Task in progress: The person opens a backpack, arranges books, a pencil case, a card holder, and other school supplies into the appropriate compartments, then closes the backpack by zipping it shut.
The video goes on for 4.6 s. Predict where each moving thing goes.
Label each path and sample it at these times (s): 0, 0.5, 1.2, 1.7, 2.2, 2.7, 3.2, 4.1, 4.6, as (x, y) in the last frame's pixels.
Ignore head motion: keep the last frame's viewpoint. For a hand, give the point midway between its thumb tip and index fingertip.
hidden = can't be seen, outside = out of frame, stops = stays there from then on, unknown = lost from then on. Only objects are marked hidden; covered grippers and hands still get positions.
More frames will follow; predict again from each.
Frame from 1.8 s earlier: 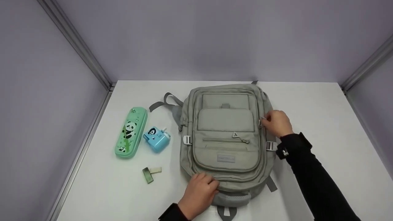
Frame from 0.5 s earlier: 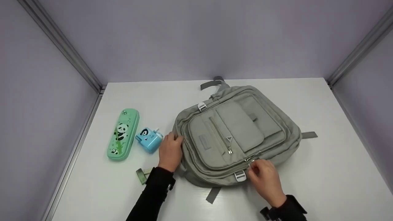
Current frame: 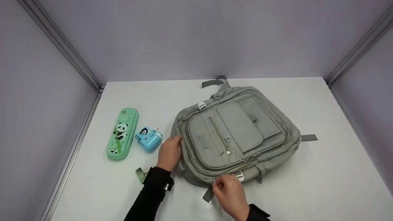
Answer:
gray-green backpack: (233, 135) (233, 135) (234, 136) (234, 135) (234, 135) (236, 135) (237, 135) (239, 142) (244, 145)
left hand: (182, 139) (185, 149) (228, 190) (224, 188) (195, 168) (177, 150) (187, 157) (189, 163) (181, 155)
right hand: (217, 183) (229, 174) (256, 167) (256, 166) (257, 165) (260, 163) (247, 170) (225, 181) (246, 183)

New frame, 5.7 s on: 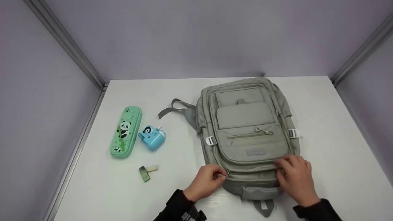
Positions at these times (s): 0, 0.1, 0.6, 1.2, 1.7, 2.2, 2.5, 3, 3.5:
left hand: (226, 175) (228, 174) (227, 168) (209, 132) (200, 114) (201, 131) (177, 141) (157, 132) (161, 134)
right hand: (275, 165) (262, 170) (237, 169) (240, 171) (241, 173) (247, 173) (267, 168) (279, 168) (283, 159)

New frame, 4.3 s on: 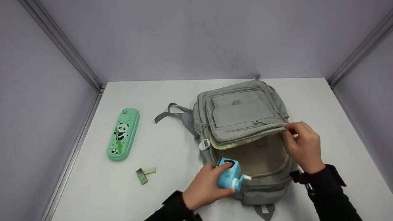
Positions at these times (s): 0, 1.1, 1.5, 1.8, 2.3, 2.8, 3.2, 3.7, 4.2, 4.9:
blue pencil sharpener: (230, 175) (225, 150) (225, 150) (225, 150) (225, 150) (225, 150) (225, 150) (225, 150) (225, 150) hidden
green panda pencil case: (123, 134) (123, 134) (123, 131) (123, 133) (147, 141) (236, 176) (256, 148) (261, 146) (254, 155) hidden
left hand: (234, 174) (212, 152) (137, 135) (124, 143) (141, 152) (219, 184) (253, 157) (255, 154) (218, 157) (202, 128)
right hand: (285, 128) (291, 120) (290, 121) (290, 121) (290, 121) (289, 121) (290, 122) (291, 127) (291, 134) (285, 167)

